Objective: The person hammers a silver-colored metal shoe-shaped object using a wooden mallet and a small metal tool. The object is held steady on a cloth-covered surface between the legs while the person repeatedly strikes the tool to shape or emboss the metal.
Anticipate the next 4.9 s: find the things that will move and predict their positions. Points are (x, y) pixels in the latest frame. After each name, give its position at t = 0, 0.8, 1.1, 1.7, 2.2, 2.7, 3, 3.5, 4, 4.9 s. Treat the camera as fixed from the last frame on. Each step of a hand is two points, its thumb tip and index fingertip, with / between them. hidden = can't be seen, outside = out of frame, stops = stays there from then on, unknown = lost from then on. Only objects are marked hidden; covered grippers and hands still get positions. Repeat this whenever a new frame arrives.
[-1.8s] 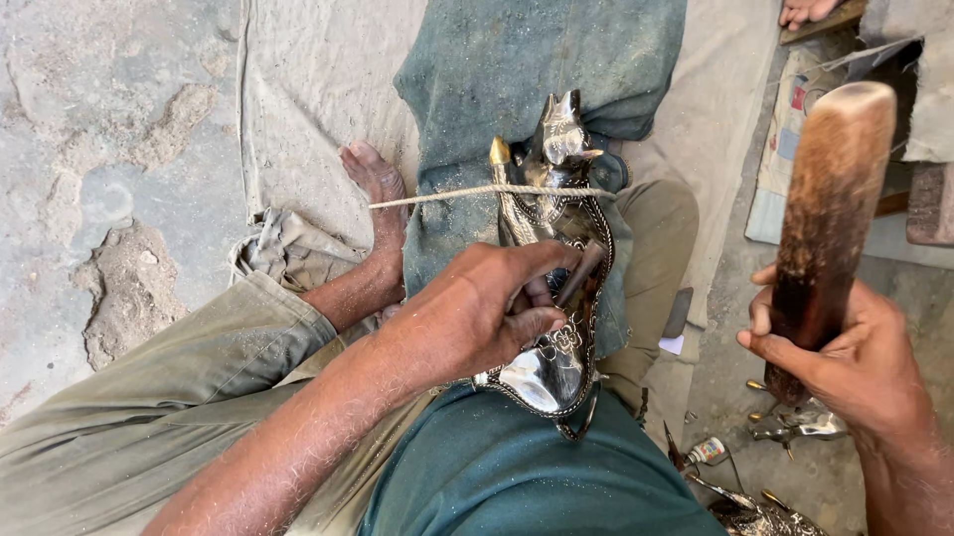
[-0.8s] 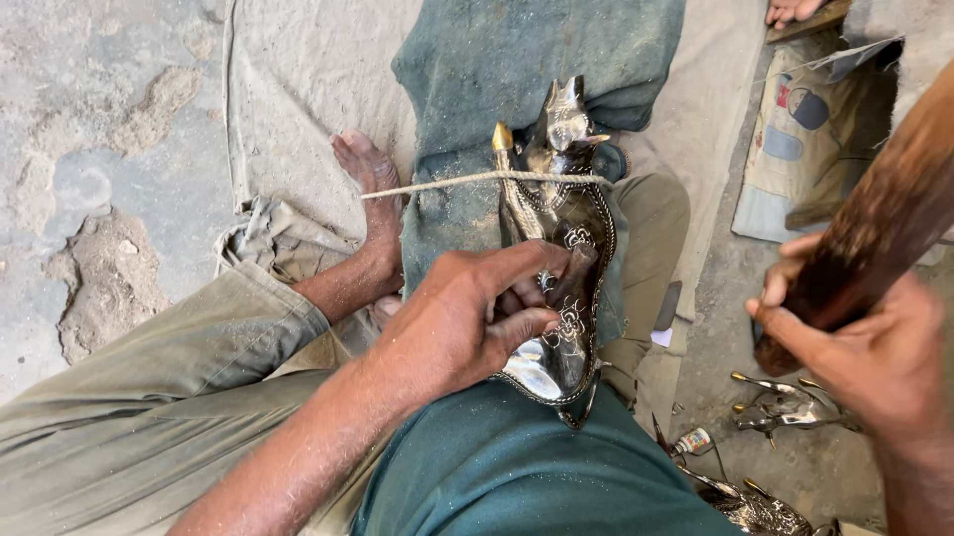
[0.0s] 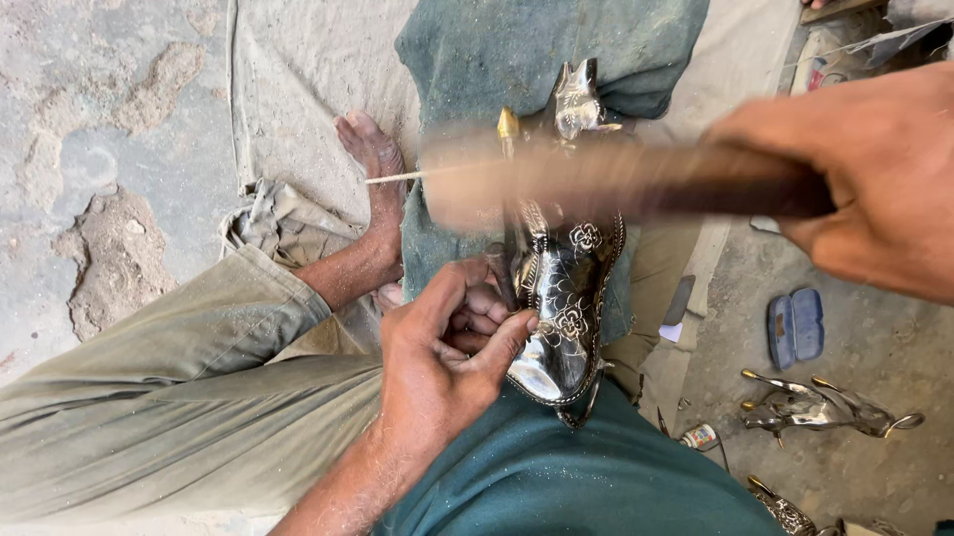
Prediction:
wooden stick mallet: (626, 182) (860, 137) (706, 169) (789, 270) (870, 280) (782, 361) (953, 471) outside (696, 189) (705, 73)
small metal chisel: (505, 278) (530, 260) (547, 273) (594, 276) (618, 313) (630, 346) (626, 370) (572, 280) (549, 276) (490, 285)
left hand: (530, 322)/(500, 282) (542, 309)/(528, 239) (557, 324)/(550, 253) (574, 327)/(592, 268) (587, 347)/(629, 290) (592, 361)/(653, 325) (571, 356)/(654, 353) (567, 329)/(575, 267) (551, 323)/(547, 258) (524, 324)/(491, 290)
right hand: (770, 199)/(716, 164) (751, 215)/(758, 160) (748, 279)/(735, 222) (759, 340)/(773, 299) (778, 367)/(799, 352) (772, 412)/(808, 387) (818, 423)/(868, 401) (833, 378)/(882, 315) (767, 260)/(737, 185) (651, 168)/(629, 95)

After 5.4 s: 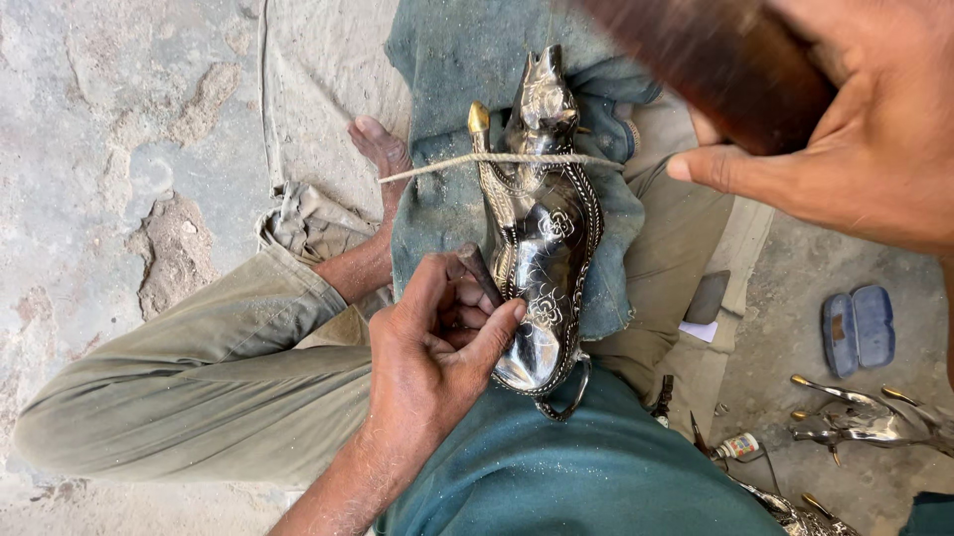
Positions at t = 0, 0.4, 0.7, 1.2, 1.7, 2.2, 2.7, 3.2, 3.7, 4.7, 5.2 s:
wooden stick mallet: (708, 63) (607, 114) (653, 198) (733, 236) (822, 294) (842, 396) (925, 340) (659, 200) (698, 75) (632, 67) (850, 144)
small metal chisel: (483, 278) (492, 283) (521, 269) (572, 278) (601, 312) (607, 362) (536, 277) (529, 273) (492, 298) (489, 295) (566, 290)
left hand: (513, 309)/(480, 288) (522, 313)/(492, 279) (535, 321)/(517, 262) (557, 331)/(572, 271) (574, 351)/(607, 297) (560, 366)/(621, 349) (540, 331)/(525, 288) (535, 322)/(523, 270) (521, 328)/(494, 302) (525, 321)/(494, 318) (564, 338)/(557, 279)
right hand: (684, 172)/(676, 78) (699, 193)/(644, 95) (734, 228)/(685, 155) (750, 316)/(761, 237) (752, 356)/(776, 325) (749, 385)/(774, 371) (832, 340)/(904, 292) (742, 239)/(700, 165) (680, 164)/(648, 59) (682, 170)/(625, 86) (778, 232)/(804, 143)

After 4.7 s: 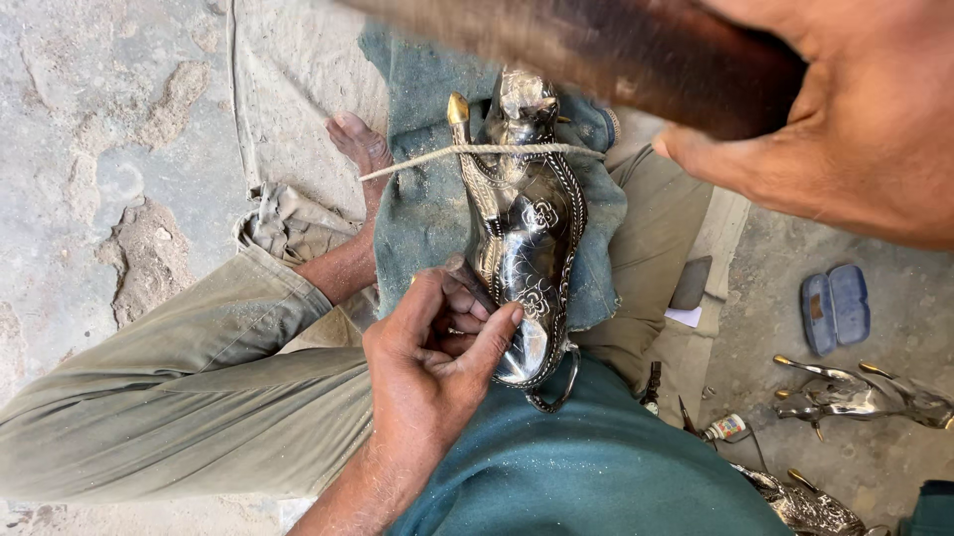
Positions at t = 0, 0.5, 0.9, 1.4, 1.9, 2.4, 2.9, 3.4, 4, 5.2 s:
wooden stick mallet: (611, 48) (826, 123) (905, 218) (881, 368) (824, 355) (669, 277) (670, 293) (661, 280) (796, 41) (710, 75)
small metal chisel: (475, 287) (553, 278) (580, 296) (610, 334) (413, 339) (404, 257) (415, 219) (524, 157) (546, 124) (559, 136)
left hand: (513, 312)/(481, 310) (552, 327)/(544, 268) (572, 337)/(588, 280) (575, 361)/(619, 323) (519, 316)/(560, 283) (438, 259)/(409, 238) (449, 236)/(437, 221) (529, 192)/(531, 153) (553, 173)/(545, 95) (544, 181)/(560, 110)
right hand: (664, 152)/(605, 68) (759, 213)/(781, 123) (830, 283)/(820, 213) (754, 355)/(793, 347) (723, 335)/(756, 333) (633, 290)/(643, 275) (632, 304)/(645, 287) (627, 299)/(634, 275) (728, 156)/(754, 114) (696, 181)/(698, 143)

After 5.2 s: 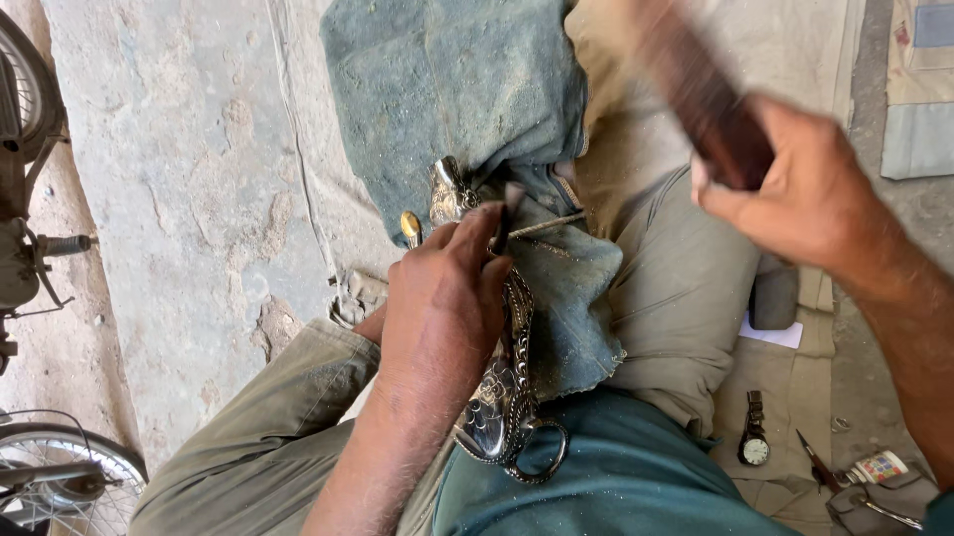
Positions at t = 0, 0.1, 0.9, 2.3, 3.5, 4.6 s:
wooden stick mallet: (693, 89) (672, 90) (659, 42) (641, 84) (862, 320) (732, 144)
small metal chisel: (504, 220) (498, 218) (449, 244) (474, 228) (588, 297) (510, 236)
left hand: (501, 261)/(497, 199) (497, 259)/(489, 197) (483, 272)/(452, 249) (501, 268)/(468, 219) (538, 283)/(596, 272) (514, 285)/(501, 230)
right hand: (708, 202)/(700, 161) (700, 184)/(691, 146) (641, 79)/(637, 57) (709, 193)/(698, 124) (710, 371)/(738, 360) (738, 227)/(709, 138)

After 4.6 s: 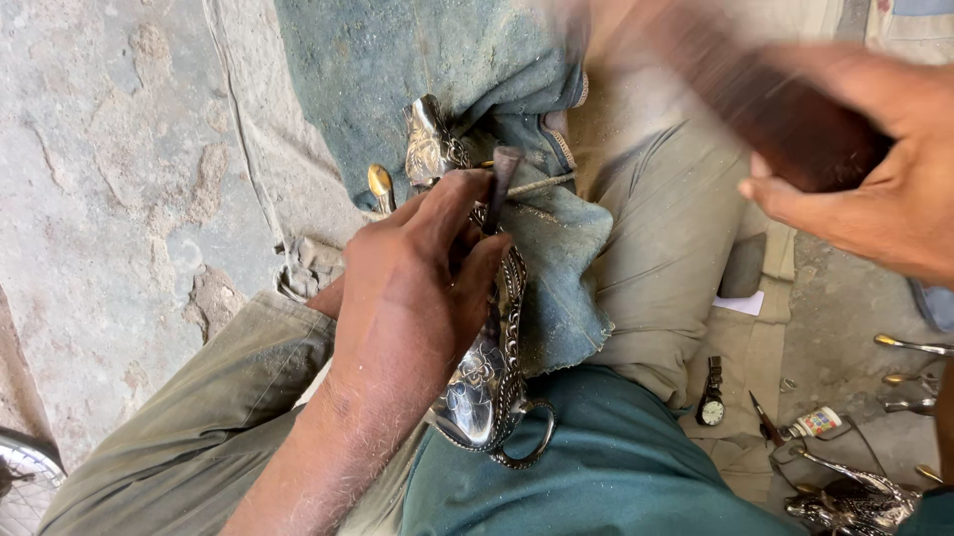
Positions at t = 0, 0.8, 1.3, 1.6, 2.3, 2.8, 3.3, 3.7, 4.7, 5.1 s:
wooden stick mallet: (745, 92) (466, 137) (924, 144) (777, 164) (843, 341) (715, 354) (845, 295) (855, 199) (683, 187) (828, 119)
small metal chisel: (498, 191) (445, 252) (519, 216) (536, 205) (604, 282) (606, 307) (608, 267) (574, 229) (503, 228) (467, 242)
left hand: (501, 248)/(488, 183) (482, 264)/(448, 276) (521, 264)/(516, 194) (526, 259)/(539, 182) (539, 271)/(628, 257) (588, 268)/(613, 276) (557, 254)/(614, 235) (506, 253)/(569, 196) (504, 270)/(497, 209) (491, 272)/(459, 232)
right hand: (741, 187)/(721, 85) (711, 179)/(650, 94) (805, 160)/(830, 124) (731, 278)/(749, 220) (693, 360)/(726, 348) (668, 380)/(696, 382) (697, 357)/(719, 347) (725, 306)/(751, 255) (759, 254)/(736, 149) (728, 244)/(716, 159)

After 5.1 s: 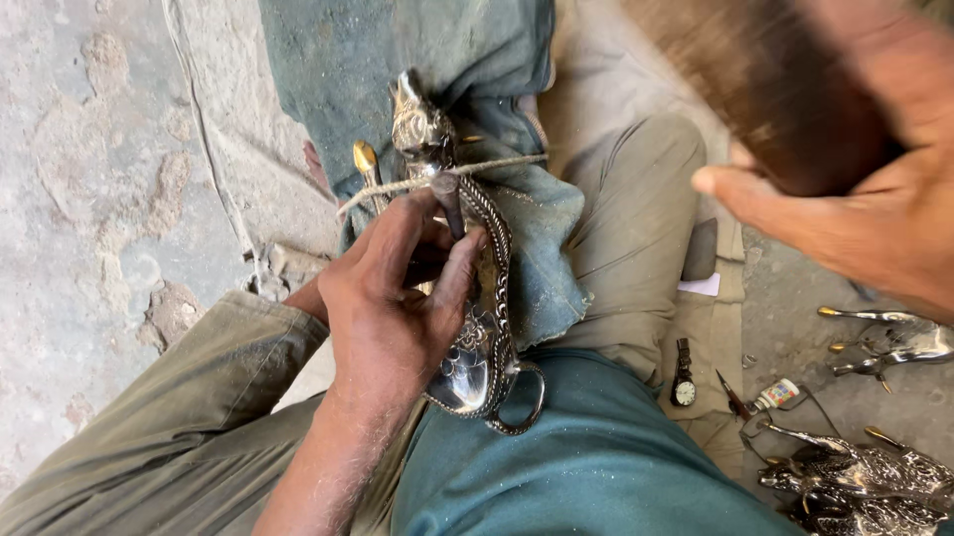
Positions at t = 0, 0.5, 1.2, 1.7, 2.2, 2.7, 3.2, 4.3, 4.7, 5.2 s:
wooden stick mallet: (760, 82) (629, 114) (710, 252) (714, 298) (805, 353) (778, 351) (821, 347) (668, 179) (622, 63) (451, 108)
small metal chisel: (452, 208) (432, 227) (572, 225) (591, 271) (588, 273) (592, 277) (594, 283) (483, 226) (435, 226) (400, 246)
left hand: (475, 238)/(445, 198) (483, 238)/(448, 211) (507, 233)/(570, 196) (560, 246)/(584, 247) (549, 244)/(593, 245) (554, 251)/(613, 247) (550, 249)/(598, 244) (491, 257)/(483, 206) (473, 252)/(434, 226) (453, 256)/(413, 252)
right hand: (688, 201)/(671, 125) (724, 191)/(736, 125) (668, 332)/(689, 293) (640, 340)/(658, 334) (657, 335)/(692, 328) (659, 357)/(685, 348) (660, 354)/(678, 344) (726, 210)/(725, 134) (684, 158)/(666, 106) (658, 134)/(624, 51)

